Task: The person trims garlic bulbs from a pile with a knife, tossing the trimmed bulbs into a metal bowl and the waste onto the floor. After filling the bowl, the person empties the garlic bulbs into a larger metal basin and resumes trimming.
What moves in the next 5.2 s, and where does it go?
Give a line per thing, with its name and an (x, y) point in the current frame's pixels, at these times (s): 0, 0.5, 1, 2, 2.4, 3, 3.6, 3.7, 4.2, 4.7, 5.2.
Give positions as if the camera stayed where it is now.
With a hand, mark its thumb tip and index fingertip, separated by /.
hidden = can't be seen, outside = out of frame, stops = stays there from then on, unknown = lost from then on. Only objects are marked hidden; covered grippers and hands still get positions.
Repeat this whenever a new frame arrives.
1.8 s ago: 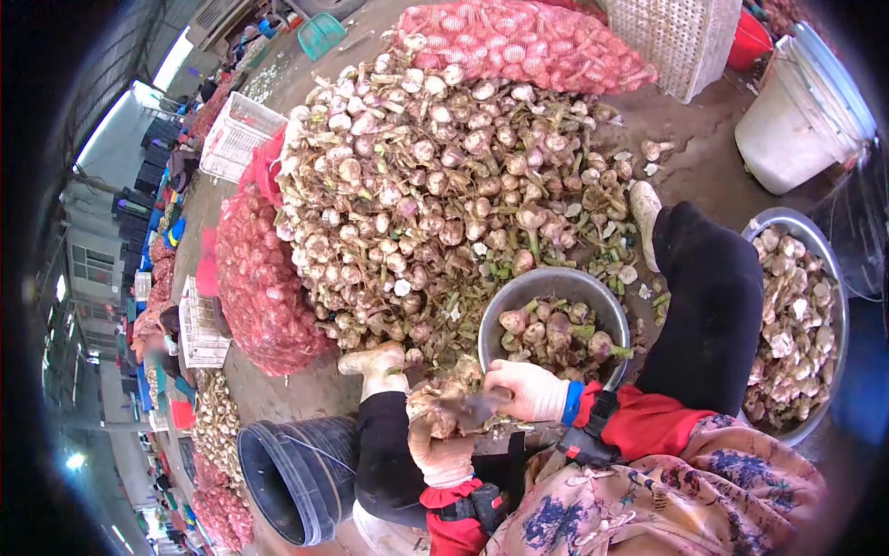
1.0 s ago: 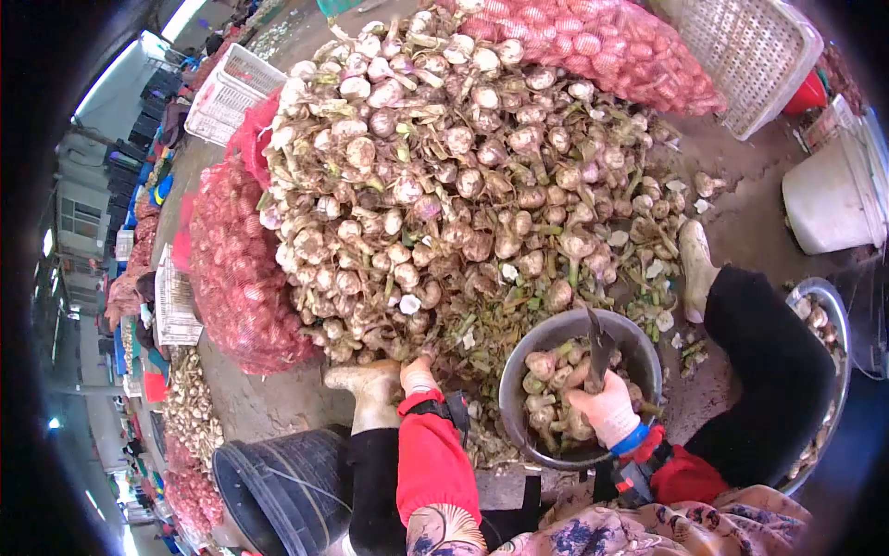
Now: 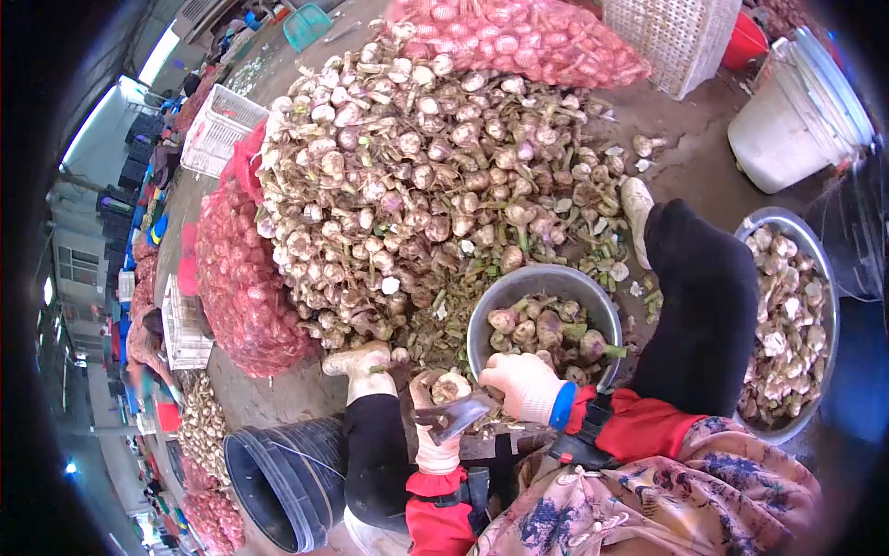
knife: (465, 409) (492, 391) (469, 395) (529, 298) (489, 342) (478, 423) (497, 359) (494, 380) (521, 340) (530, 313) (468, 369)
garlic bulb: (449, 389) (465, 415) (417, 409) hidden hidden hidden hidden hidden hidden hidden hidden
garlic bulb: hidden hidden hidden hidden (453, 338) (466, 406) (433, 408) (415, 406) (483, 370) hidden hidden
left hand: (431, 395)/(438, 380) (489, 411)/(456, 401) (434, 411)/(416, 397) (442, 301)/(438, 296) (472, 359)/(451, 325) (457, 402)/(460, 389) (462, 413)/(434, 393) (443, 408)/(426, 392) (498, 381)/(490, 368) (404, 357)/(399, 354) (472, 371)/(451, 342)
right hand: (504, 396)/(490, 386) (528, 380)/(516, 367) (498, 400)/(486, 390) (513, 334)/(517, 320) (507, 351)/(504, 337) (515, 402)/(502, 394) (512, 367)/(511, 361) (504, 383)/(500, 378) (517, 351)/(517, 330) (518, 339)/(526, 322) (501, 366)/(491, 354)

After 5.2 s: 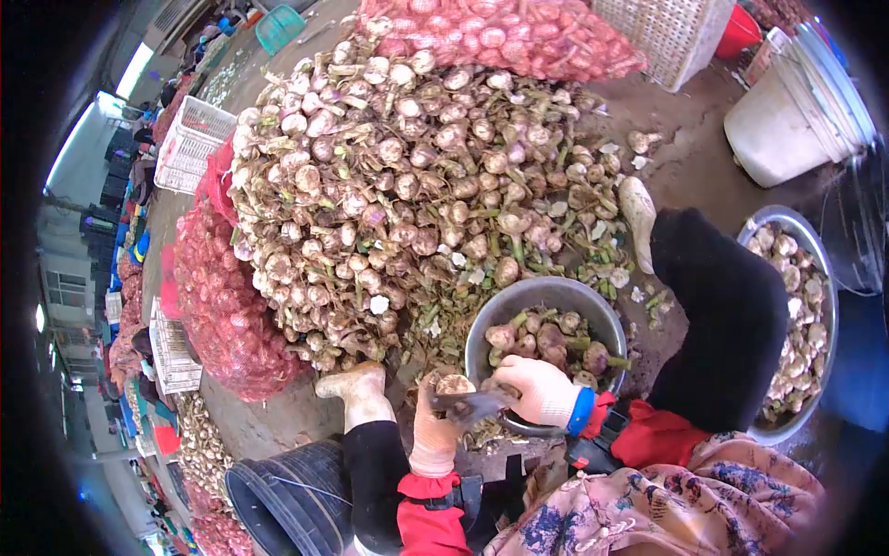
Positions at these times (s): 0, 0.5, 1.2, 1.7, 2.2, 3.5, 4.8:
knife: (472, 403) (529, 362) (524, 378) (575, 294) (551, 304) (519, 395) (499, 426)
garlic bulb: (453, 391) (500, 460) (509, 368) hidden hidden hidden hidden
garlic bulb: hidden hidden hidden hidden (401, 289) (473, 417) (451, 428)
left hand: (476, 404)/(452, 375) (537, 463)/(491, 441) (451, 445)/(460, 402) (374, 290)/(358, 285) (412, 292)/(403, 287) (502, 424)/(459, 397) (452, 442)/(459, 415)
right hand: (507, 397)/(495, 386) (558, 384)/(552, 367) (529, 393)/(522, 377) (540, 328)/(547, 313) (521, 354)/(525, 340) (523, 408)/(514, 392) (519, 413)/(515, 404)

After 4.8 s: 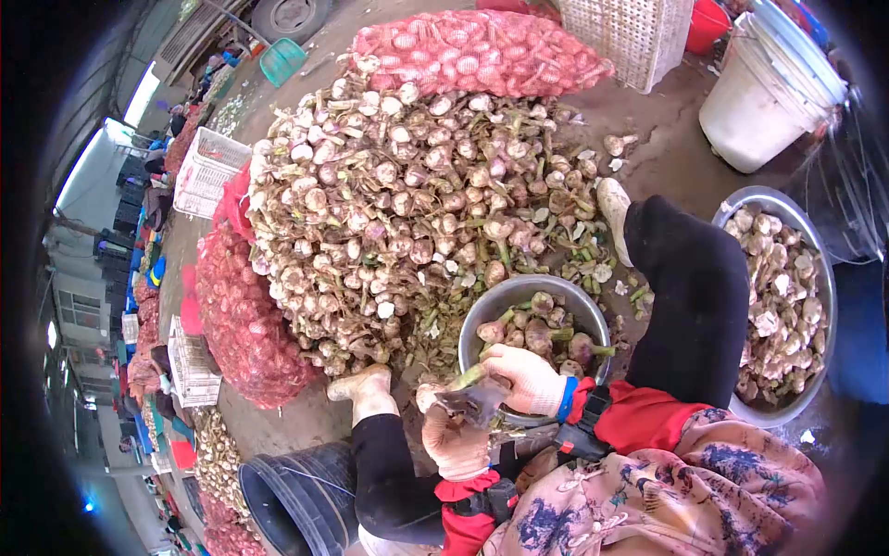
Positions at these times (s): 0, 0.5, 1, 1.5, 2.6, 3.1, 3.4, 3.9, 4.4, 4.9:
knife: (475, 398) (550, 291) (548, 277) (470, 391) (472, 441) (486, 386) (469, 401) (558, 290) (556, 286) (479, 400)
garlic bulb: (495, 272) (495, 272) (469, 263) (442, 387) (455, 428) (401, 419) (421, 400) hidden hidden hidden
garlic bulb: (497, 228) (497, 228) (497, 228) (497, 228) (497, 228) (497, 228) (497, 228) (497, 228) (487, 230) (459, 379)
left hand: (432, 409)/(440, 387) (470, 319)/(466, 314) (484, 269)/(460, 260) (465, 397)/(440, 377) (458, 434)/(447, 415) (417, 423)/(395, 403) (429, 414)/(428, 388) (497, 295)/(479, 287) (500, 249)/(489, 230) (461, 383)/(446, 359)
right hand: (494, 387)/(488, 378) (524, 316)/(528, 303) (514, 308)/(518, 298) (486, 410)/(471, 392) (499, 409)/(486, 403) (493, 386)/(490, 380) (487, 392)/(477, 376) (534, 316)/(536, 302) (530, 310)/(532, 300) (514, 386)/(501, 376)

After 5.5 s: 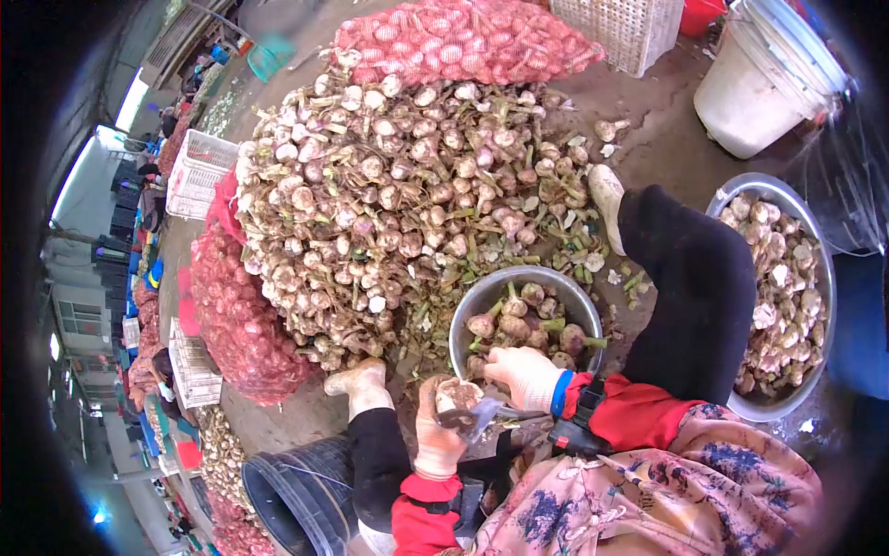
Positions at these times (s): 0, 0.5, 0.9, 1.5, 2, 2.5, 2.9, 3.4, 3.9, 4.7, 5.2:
knife: (472, 414) (496, 335) (457, 384) (533, 287) (534, 281) (464, 381) (467, 414) (477, 384) (541, 292) (556, 268) (558, 262)
garlic bulb: (457, 398) (407, 421) (405, 383) hidden hidden hidden hidden hidden hidden hidden hidden
garlic bulb: hidden hidden hidden hidden (433, 227) (439, 379) (459, 396) (413, 392) (484, 360) hidden hidden
small garlic bulbs: hidden hidden hidden hidden hidden hidden hidden hidden hidden (431, 234) (465, 263)
left hand: (438, 393)/(452, 379) (423, 415)/(404, 400) (446, 375)/(447, 363) (457, 287)/(427, 276) (444, 231)/(433, 216) (456, 381)/(439, 364) (457, 394)/(452, 378) (423, 395)/(419, 381) (497, 362)/(479, 344) (429, 253)/(413, 231) (473, 275)/(468, 254)
right hand: (501, 389)/(494, 381) (511, 347)/(507, 336) (480, 375)/(478, 359) (512, 315)/(518, 301) (511, 312)/(512, 301) (494, 377)/(484, 364) (501, 386)/(487, 377) (497, 374)/(490, 366) (524, 318)/(531, 303) (532, 292)/(533, 285) (533, 294)/(535, 285)

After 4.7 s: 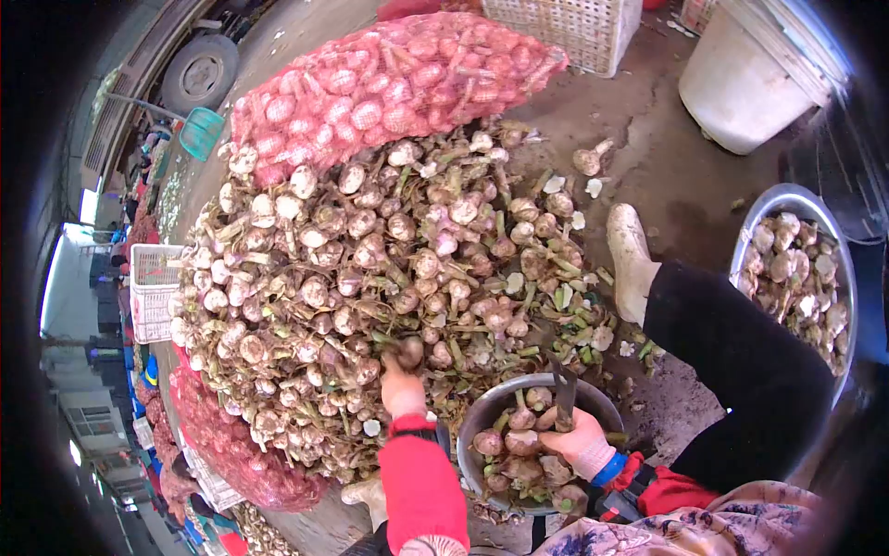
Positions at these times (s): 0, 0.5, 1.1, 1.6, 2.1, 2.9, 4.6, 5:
knife: (564, 396) (565, 396) (541, 444) (548, 455) (590, 394) (610, 374) (585, 413) (606, 389)
small garlic bulbs: (406, 352) (455, 433) outside hidden hidden hidden hidden hidden
handful of garlic bulbs: hidden hidden hidden hidden (500, 325) (495, 304) hidden hidden
left hand: (410, 376)/(385, 353) (468, 447)/(456, 418) outside outside (510, 338)/(491, 314) (518, 321)/(511, 303) outside (395, 481)/(377, 459)
right hand: (539, 434)/(540, 422) (542, 444)/(542, 429) (530, 496)/(525, 482) (528, 499)/(524, 484) (546, 445)/(550, 433) (565, 419)/(566, 409) (556, 465)/(554, 448) (564, 440)/(565, 423)

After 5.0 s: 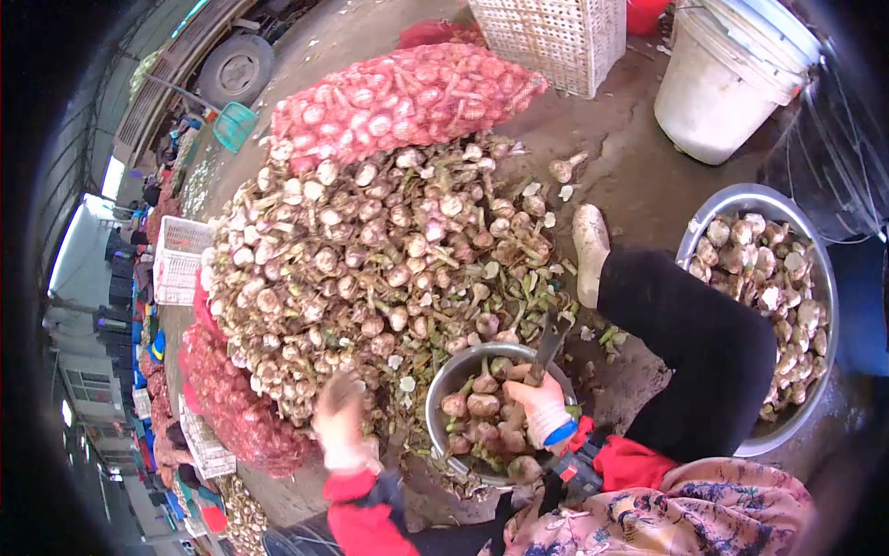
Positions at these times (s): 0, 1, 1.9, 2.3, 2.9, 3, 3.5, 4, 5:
knife: (547, 347) (501, 379) (484, 393) (469, 410) (469, 398) (474, 399) (456, 398) (470, 373) (419, 534)
garlic bulb: hidden hidden hidden hidden hidden hidden hidden (352, 355) (399, 519)
left hand: (358, 391)/(348, 375) (378, 480)/(354, 453) outside outside outside outside (326, 444)/(314, 428) (365, 364)/(347, 359) (395, 521)/(389, 507)
right hand: (506, 387)/(510, 375) (478, 422)/(475, 408) (481, 432)/(474, 418) (473, 445)/(462, 431) (478, 435)/(472, 422) (474, 434)/(468, 421) (453, 442)/(452, 426) (455, 417)/(457, 403) (445, 509)/(429, 504)

